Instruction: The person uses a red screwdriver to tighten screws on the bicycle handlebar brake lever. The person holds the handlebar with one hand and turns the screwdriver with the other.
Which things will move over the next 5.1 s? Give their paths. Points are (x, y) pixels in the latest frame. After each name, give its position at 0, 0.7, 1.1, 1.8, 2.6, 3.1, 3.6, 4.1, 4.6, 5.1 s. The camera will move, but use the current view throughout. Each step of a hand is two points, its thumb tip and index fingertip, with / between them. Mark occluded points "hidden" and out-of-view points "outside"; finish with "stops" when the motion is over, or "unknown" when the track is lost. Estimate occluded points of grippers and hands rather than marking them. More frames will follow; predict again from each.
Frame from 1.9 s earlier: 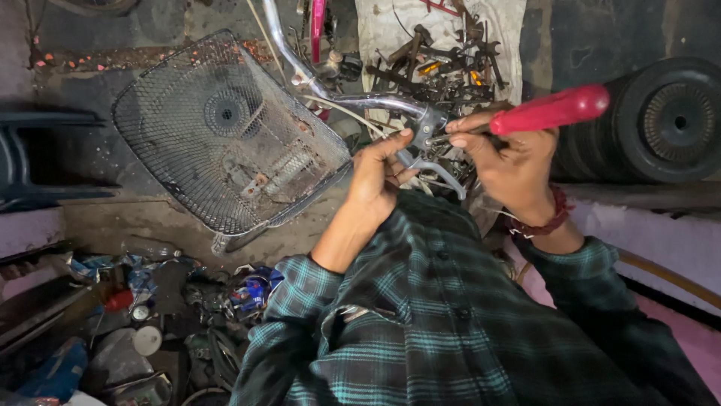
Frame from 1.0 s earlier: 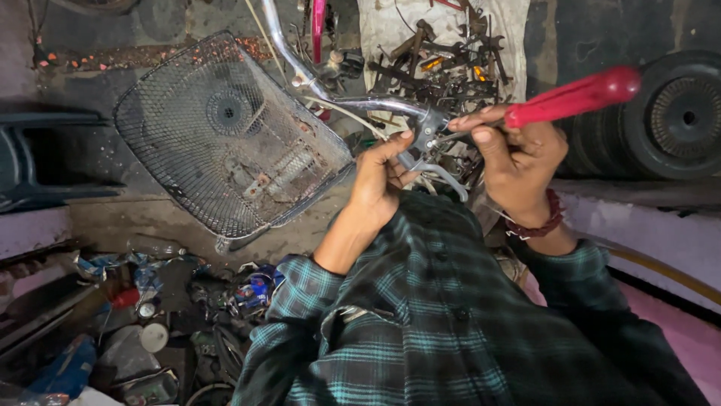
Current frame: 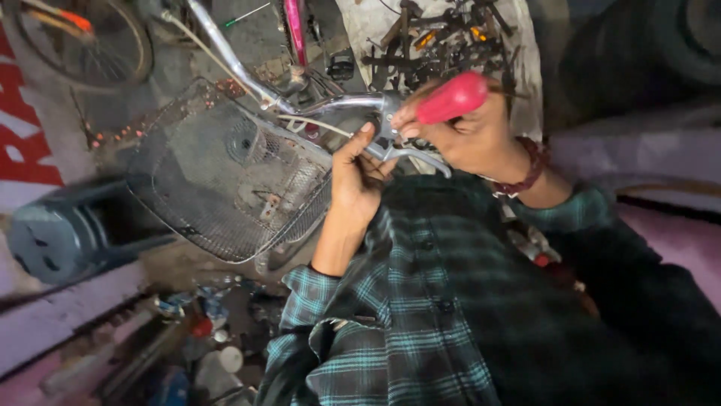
red-handled screwdriver: (434, 108) (414, 93) (440, 79) (453, 77) (444, 91) (454, 96) (464, 83) (451, 88) (434, 101) (438, 99)
left hand: (364, 131)/(373, 127) (367, 132)/(378, 127) (370, 132)/(378, 128) (371, 129)/(377, 127) (371, 128)/(378, 124) (377, 129)/(385, 124) stops
right hand: (411, 121)/(405, 117) (413, 119)/(400, 111) (416, 110)/(416, 100) (418, 106)/(419, 98) (415, 109)/(403, 98) (412, 119)/(407, 104) (419, 111)/(414, 92) (411, 110)/(408, 91) (407, 111)/(407, 111) (407, 114)/(410, 113)

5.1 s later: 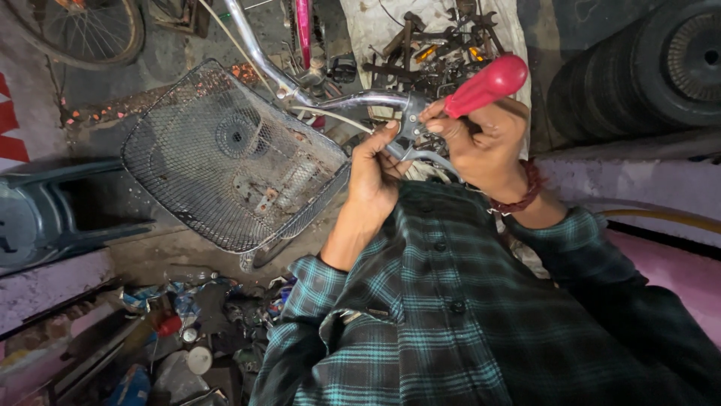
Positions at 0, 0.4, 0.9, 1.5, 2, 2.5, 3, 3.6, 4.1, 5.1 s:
red-handled screwdriver: (465, 100) (467, 95) (452, 109) (461, 107) (467, 98) (458, 89) (472, 93) (459, 90) (487, 93) (501, 78)
right hand: (432, 112)/(434, 112) (428, 112)/(440, 105) (421, 123)/(430, 116) (418, 121)/(419, 107) (425, 116)/(421, 111) (413, 122)/(422, 109) (421, 125)/(423, 101) (414, 122)/(425, 110) (429, 125)/(423, 101) (436, 112)/(430, 95)

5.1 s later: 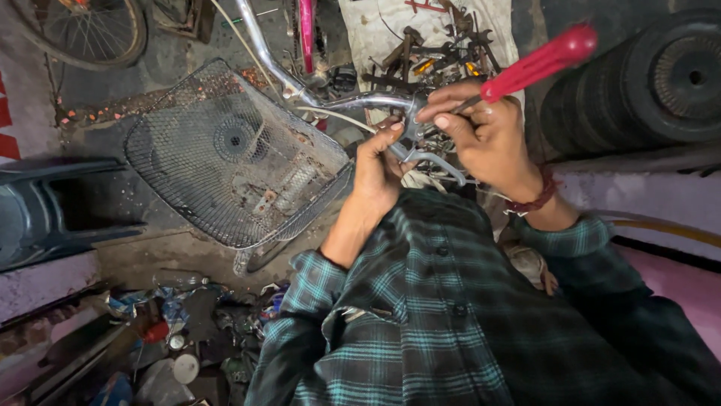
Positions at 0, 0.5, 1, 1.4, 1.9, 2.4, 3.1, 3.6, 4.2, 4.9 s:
red-handled screwdriver: (504, 85) (498, 82) (500, 81) (490, 102) (510, 83) (616, 43) (605, 42) (573, 74) (484, 79) (454, 121)
left hand: (394, 130)/(400, 118) (393, 131)/(399, 119) (391, 132)/(408, 117) (393, 132)/(408, 114) (409, 154)/(407, 115) (450, 183)/(452, 111) (429, 203)/(424, 122) (425, 201)/(421, 123) (404, 160)/(402, 151) (415, 157)/(396, 146)
right hand: (440, 115)/(435, 99) (437, 112)/(436, 103) (433, 115)/(438, 104) (436, 126)/(426, 119) (438, 117)/(440, 112) (525, 76)/(535, 75) (543, 59)/(543, 59) (561, 108)/(565, 56) (531, 105)/(492, 61) (505, 122)/(482, 103)

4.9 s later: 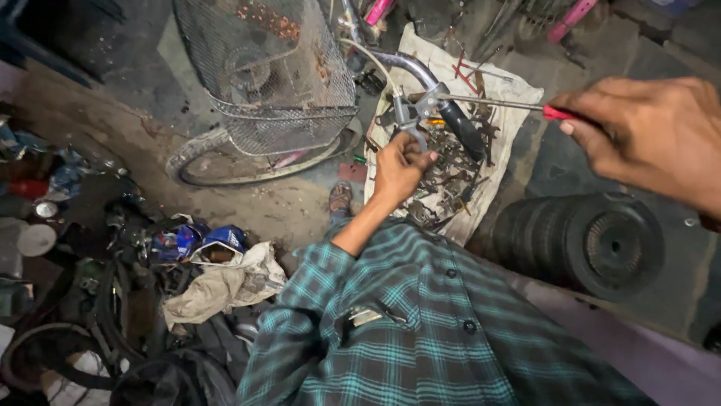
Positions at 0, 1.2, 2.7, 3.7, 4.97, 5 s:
red-handled screwdriver: (530, 108) (510, 108) (521, 110) (519, 114) (512, 110) (511, 111)
left hand: (434, 156)/(425, 138) (424, 140)/(429, 128) (447, 124)/(436, 123) (449, 124)/(439, 125) (448, 129)/(437, 131) (448, 129)/(436, 132)
right hand: (569, 128)/(561, 105) (578, 130)/(536, 104) (592, 135)/(538, 109) (572, 139)/(523, 107) (566, 121)/(554, 104) (566, 118)/(561, 104)

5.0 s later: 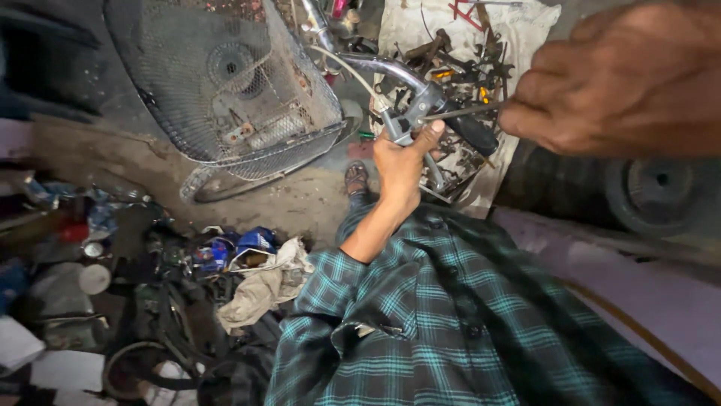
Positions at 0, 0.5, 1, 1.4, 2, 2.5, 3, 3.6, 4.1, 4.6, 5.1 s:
red-handled screwdriver: (505, 106) (498, 100) (500, 98) (492, 101) (485, 101) (483, 92) (488, 92) (502, 90) (498, 86) (508, 100) (505, 122)
left hand: (439, 123)/(427, 127) (430, 128)/(417, 130) (427, 126)/(425, 129) (425, 126)/(421, 130) (428, 126)/(422, 129) (429, 139)/(418, 129) (428, 136)/(423, 124) (428, 133)/(424, 125) (426, 132)/(424, 123) (426, 133)/(424, 126) (437, 124)/(432, 118)
right hand: (570, 109)/(564, 90) (558, 93)/(543, 78) (554, 100)/(529, 79) (550, 104)/(522, 88) (556, 110)/(513, 94) (563, 103)/(514, 70) (562, 105)/(504, 71) (539, 112)/(548, 96) (535, 101)/(505, 68) (600, 113)/(550, 91) (552, 161)/(525, 117)

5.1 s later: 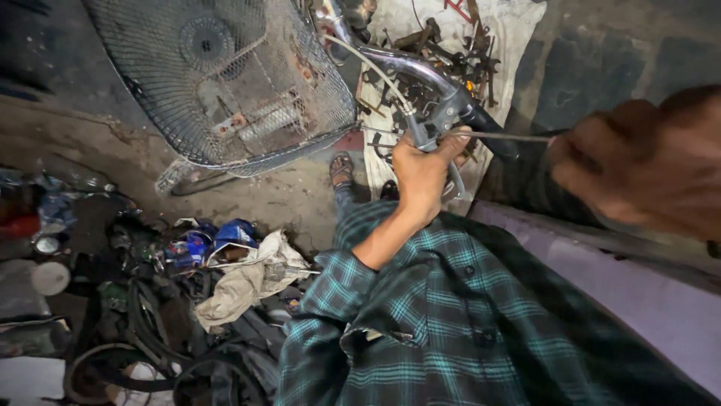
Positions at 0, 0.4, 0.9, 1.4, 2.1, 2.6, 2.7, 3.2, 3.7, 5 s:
red-handled screwdriver: (543, 140) (544, 138) (543, 126) (541, 119) (540, 112) (554, 113) (558, 118) (552, 125) (548, 128) (585, 123)
left hand: (463, 135)/(457, 127) (460, 131)/(456, 130) (456, 131)/(451, 133) (453, 140)/(448, 135) (452, 137)/(452, 130) (450, 139)/(448, 132) (444, 143)/(451, 131) (436, 132)/(442, 120) (441, 136)/(445, 131) (439, 160)/(451, 156)
right hand: (592, 184)/(566, 136) (610, 187)/(565, 142) (610, 162)/(553, 129) (593, 148)/(574, 113) (624, 152)/(560, 105) (636, 122)/(591, 99) (644, 129)/(597, 109) (628, 142)/(574, 122) (586, 151)/(559, 131) (621, 157)/(616, 101)

